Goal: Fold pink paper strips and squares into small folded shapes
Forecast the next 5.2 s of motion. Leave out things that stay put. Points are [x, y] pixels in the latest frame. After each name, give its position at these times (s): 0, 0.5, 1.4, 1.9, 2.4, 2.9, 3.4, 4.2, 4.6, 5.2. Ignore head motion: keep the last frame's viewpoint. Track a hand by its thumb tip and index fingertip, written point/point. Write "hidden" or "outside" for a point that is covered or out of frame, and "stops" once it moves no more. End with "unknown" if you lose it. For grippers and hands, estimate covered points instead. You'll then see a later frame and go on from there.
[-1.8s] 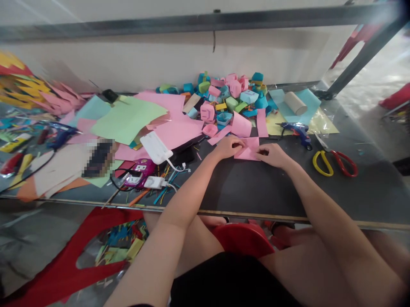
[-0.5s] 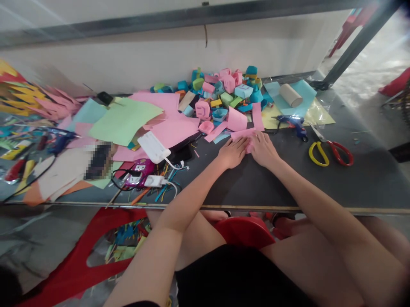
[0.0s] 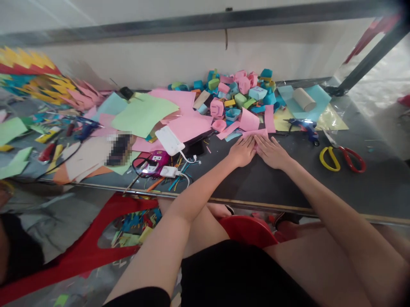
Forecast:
folded pink paper: [256, 138] [259, 141] [259, 143] [260, 138] [260, 139] [270, 134] [271, 134] [269, 134] [263, 133] [262, 134]
left hand: [254, 150]/[254, 138] [253, 150]/[253, 138] [252, 149]/[256, 140] [249, 144]/[246, 130] [248, 144]/[249, 134] [264, 136]/[255, 123] [261, 132]/[258, 139] [259, 132]/[251, 142] [255, 131]/[247, 141] [260, 137]/[251, 142]
right hand: [258, 149]/[253, 136] [259, 160]/[254, 148] [268, 158]/[262, 150] [271, 141]/[269, 141] [265, 141]/[272, 135] unknown

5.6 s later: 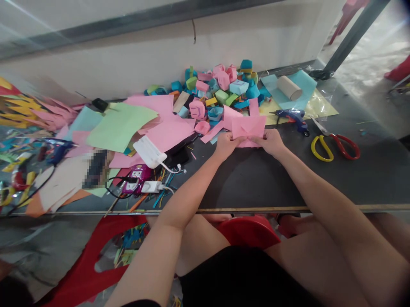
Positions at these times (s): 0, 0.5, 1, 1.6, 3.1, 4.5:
folded pink paper: [249, 131] [249, 134] [249, 136] [249, 137] [248, 139] [255, 140]
left hand: [247, 135]/[240, 141] [247, 134]/[239, 141] [245, 132]/[239, 140] [248, 139]/[245, 132] [247, 137]/[242, 142] [252, 155]/[255, 131]
right hand: [247, 137]/[254, 142] [249, 136]/[252, 140] [246, 141]/[248, 138] [249, 140]/[249, 139] [245, 140]/[247, 137] [256, 129]/[255, 127]

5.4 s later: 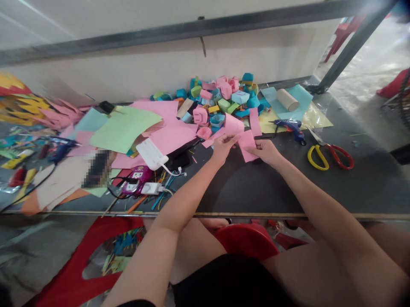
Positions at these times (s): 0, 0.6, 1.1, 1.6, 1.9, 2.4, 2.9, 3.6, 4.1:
left hand: [241, 135]/[238, 137] [238, 132]/[237, 139] [242, 136]/[241, 141] [248, 139]/[237, 150] [248, 142]/[243, 148] [246, 142]/[246, 141] [247, 144]/[244, 137] [245, 139]/[243, 144] [248, 143]/[245, 146]
right hand: [243, 149]/[243, 150] [242, 150]/[249, 157] [241, 151]/[251, 158] [245, 145]/[247, 146] [248, 142]/[251, 143] [250, 141]/[250, 140] [252, 140]/[249, 139] [244, 144]/[247, 147] [244, 148]/[245, 147]

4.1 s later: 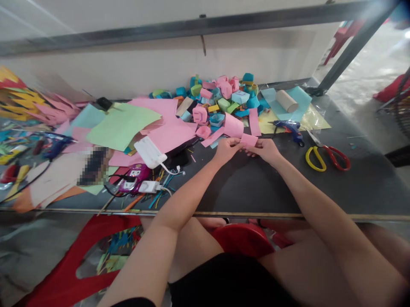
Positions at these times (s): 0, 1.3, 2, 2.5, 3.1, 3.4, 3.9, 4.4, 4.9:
folded pink paper: [249, 142] [248, 146] [247, 144] [246, 140] [248, 148] [249, 150] [249, 151] [246, 143] [247, 142]
left hand: [248, 142]/[244, 146] [248, 142]/[247, 141] [248, 141]/[241, 150] [251, 142]/[246, 149] [251, 152]/[244, 156] [250, 155]/[245, 158] [250, 157]/[246, 159] [248, 143]/[243, 151] [247, 142]/[247, 137]
right hand: [243, 148]/[244, 147] [249, 141]/[253, 146] [248, 142]/[255, 148] [246, 143]/[254, 152] [247, 144]/[259, 160] [250, 144]/[257, 158] [253, 143]/[261, 156] [252, 139]/[258, 153] [250, 138]/[252, 151]

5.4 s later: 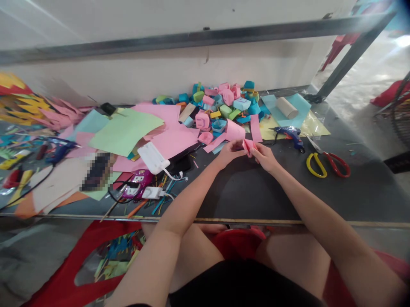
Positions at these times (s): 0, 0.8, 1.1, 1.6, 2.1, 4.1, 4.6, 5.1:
left hand: [249, 153]/[247, 142] [251, 153]/[243, 135] [249, 151]/[242, 135] [249, 151]/[242, 139] [242, 143]/[239, 139] [247, 146]/[246, 148] [247, 147]/[245, 148] [243, 145]/[243, 145]

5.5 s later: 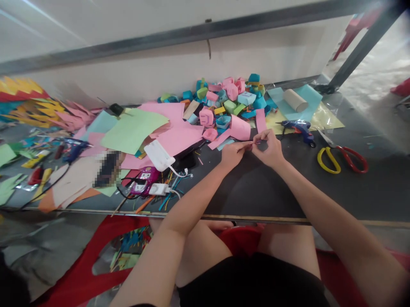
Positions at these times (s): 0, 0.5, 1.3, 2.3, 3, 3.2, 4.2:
right hand: [255, 145]/[262, 141] [255, 146]/[261, 143] [259, 144]/[266, 142] [250, 147]/[251, 144] [256, 147]/[260, 144] [256, 149]/[261, 145] [263, 144]/[269, 139]

